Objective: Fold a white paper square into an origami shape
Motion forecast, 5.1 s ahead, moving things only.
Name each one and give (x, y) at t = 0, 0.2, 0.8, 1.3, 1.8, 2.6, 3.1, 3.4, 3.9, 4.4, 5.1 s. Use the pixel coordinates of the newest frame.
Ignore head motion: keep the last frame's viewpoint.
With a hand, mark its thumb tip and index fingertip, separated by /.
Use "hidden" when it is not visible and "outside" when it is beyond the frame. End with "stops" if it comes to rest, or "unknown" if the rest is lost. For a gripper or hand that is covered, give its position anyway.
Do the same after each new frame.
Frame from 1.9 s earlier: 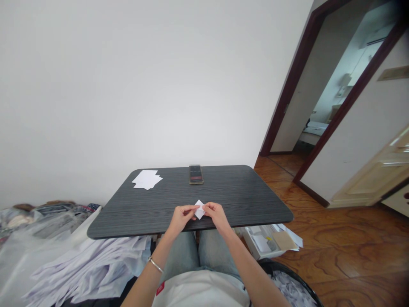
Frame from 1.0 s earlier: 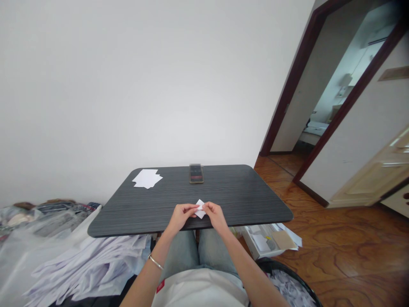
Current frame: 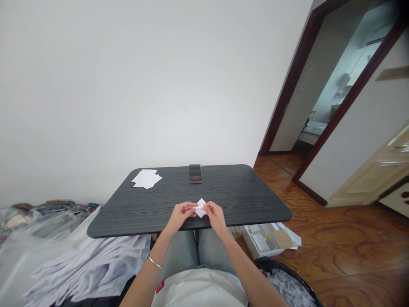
left hand: (196, 210)/(198, 206) (196, 208)/(196, 207) (195, 208)/(196, 205) (195, 208)/(196, 207) (196, 206)/(197, 208) (194, 205)/(197, 210) (198, 209)/(197, 213) (197, 208)/(197, 213) (199, 210)/(196, 215) (200, 209)/(196, 214) (205, 210)/(197, 218)
right hand: (204, 205)/(204, 212) (204, 205)/(203, 212) (204, 206)/(204, 212) (204, 206)/(204, 212) (204, 206)/(203, 213) (204, 206)/(204, 214) (203, 208)/(204, 215) (203, 207)/(204, 215) (202, 208)/(202, 214) (202, 208)/(205, 214) (211, 210)/(208, 216)

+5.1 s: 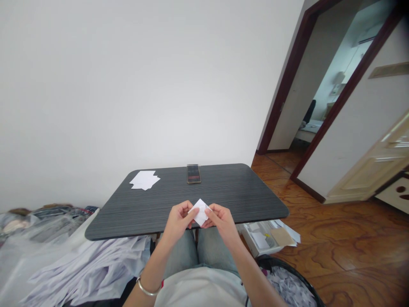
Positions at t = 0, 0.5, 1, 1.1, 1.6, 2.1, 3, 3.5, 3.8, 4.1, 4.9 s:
left hand: (200, 209)/(193, 217) (201, 207)/(195, 217) (202, 207)/(196, 216) (202, 207)/(196, 216) (202, 206)/(194, 214) (202, 206)/(196, 214) (191, 204)/(195, 217) (195, 209)/(194, 218) (192, 206)/(195, 216) (197, 208)/(194, 219) (198, 206)/(194, 217)
right hand: (206, 208)/(204, 215) (205, 209)/(205, 217) (203, 210)/(204, 217) (203, 210)/(203, 217) (200, 215)/(201, 216) (202, 211)/(202, 214) stops

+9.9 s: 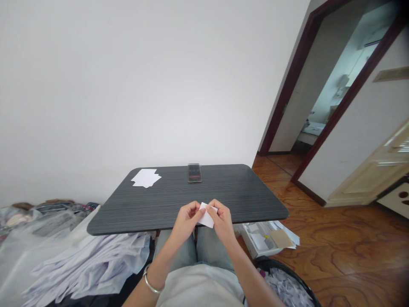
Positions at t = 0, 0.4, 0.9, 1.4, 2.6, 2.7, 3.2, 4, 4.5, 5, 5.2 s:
folded white origami paper: (207, 215) (208, 214) (210, 212) (210, 212) (209, 212) (209, 211) (202, 206) stops
left hand: (206, 209)/(201, 216) (207, 211)/(202, 217) (203, 216)/(203, 219) (204, 213)/(202, 221) (203, 214)/(208, 211) (204, 212)/(207, 212) (198, 207)/(197, 211) (198, 214)/(197, 207) (198, 213)/(197, 212) stops
right hand: (208, 207)/(211, 216) (209, 206)/(212, 216) (212, 204)/(214, 213) (211, 204)/(213, 213) (211, 203)/(212, 211) (212, 203)/(212, 211) (209, 204)/(207, 207) (202, 213)/(201, 211) (200, 216)/(201, 214) (203, 210)/(202, 212) (204, 209)/(204, 211)

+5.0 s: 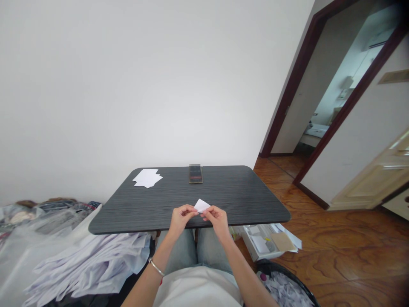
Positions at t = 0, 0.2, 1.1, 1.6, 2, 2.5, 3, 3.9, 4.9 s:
left hand: (198, 213)/(197, 213) (197, 212)/(197, 212) (199, 212)/(198, 213) (200, 212)/(198, 213) (197, 208)/(195, 209) (202, 209)/(201, 216) (199, 207)/(201, 216) (202, 210)/(200, 203) (202, 210)/(201, 218)

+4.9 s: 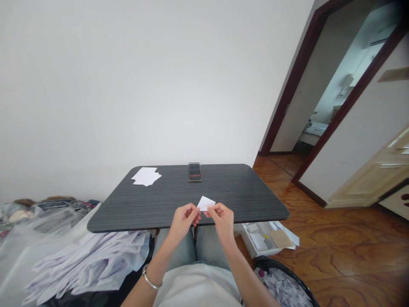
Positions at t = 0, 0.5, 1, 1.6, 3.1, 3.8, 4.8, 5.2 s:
folded white origami paper: (205, 204) (206, 204) (204, 205) (202, 205) (203, 206) (200, 207) (200, 210) (201, 214)
right hand: (208, 206)/(209, 212) (209, 205)/(210, 210) (206, 207)/(209, 212) (207, 206)/(206, 212) (205, 207)/(210, 217) (202, 211)/(205, 217) (199, 215)/(201, 220) (206, 208)/(207, 203)

